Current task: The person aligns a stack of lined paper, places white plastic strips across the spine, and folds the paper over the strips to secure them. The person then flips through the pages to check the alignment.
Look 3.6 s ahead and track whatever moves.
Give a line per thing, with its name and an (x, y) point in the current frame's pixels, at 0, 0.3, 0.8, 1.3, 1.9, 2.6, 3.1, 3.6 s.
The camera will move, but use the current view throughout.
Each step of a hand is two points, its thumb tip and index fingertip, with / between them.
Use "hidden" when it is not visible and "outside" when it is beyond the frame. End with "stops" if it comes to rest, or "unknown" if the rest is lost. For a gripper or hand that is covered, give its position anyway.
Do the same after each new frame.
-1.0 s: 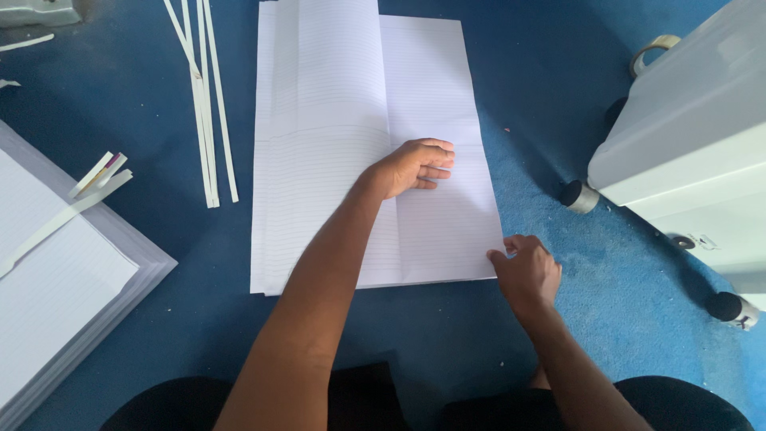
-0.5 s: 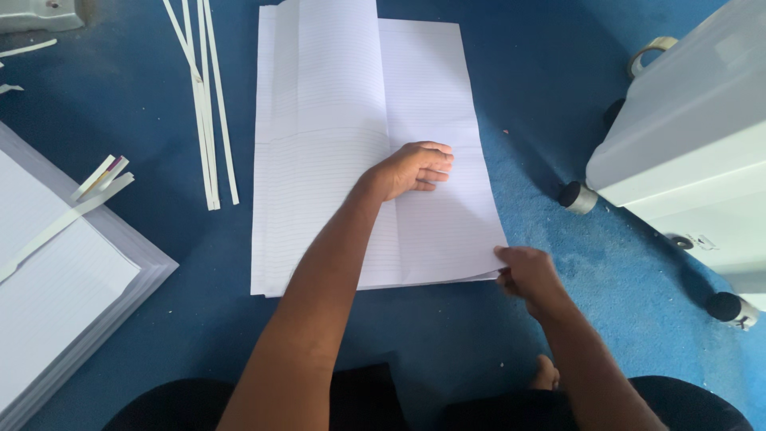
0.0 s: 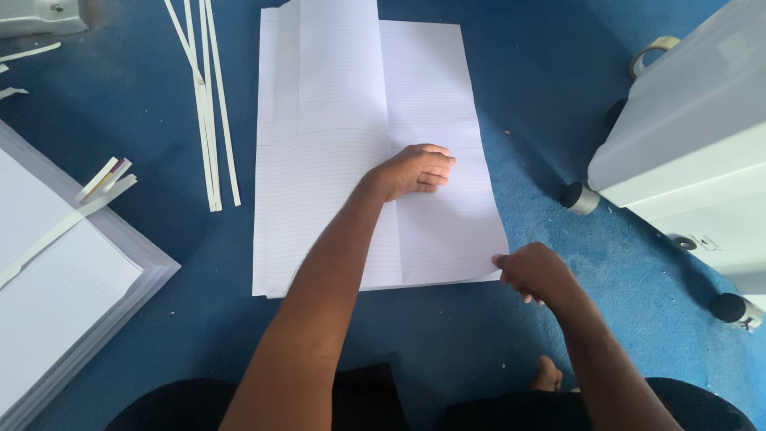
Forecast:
left hand: (455, 157)/(446, 155) (451, 143)/(438, 149) (431, 125)/(439, 140) (417, 113)/(430, 132) (410, 109)/(428, 132) (448, 139)/(434, 142) (448, 141)/(439, 143) (448, 159)/(447, 129)
right hand: (497, 257)/(510, 285) (463, 260)/(483, 269) (460, 281)/(478, 283) (459, 282)/(480, 289) (465, 285)/(490, 290) stops

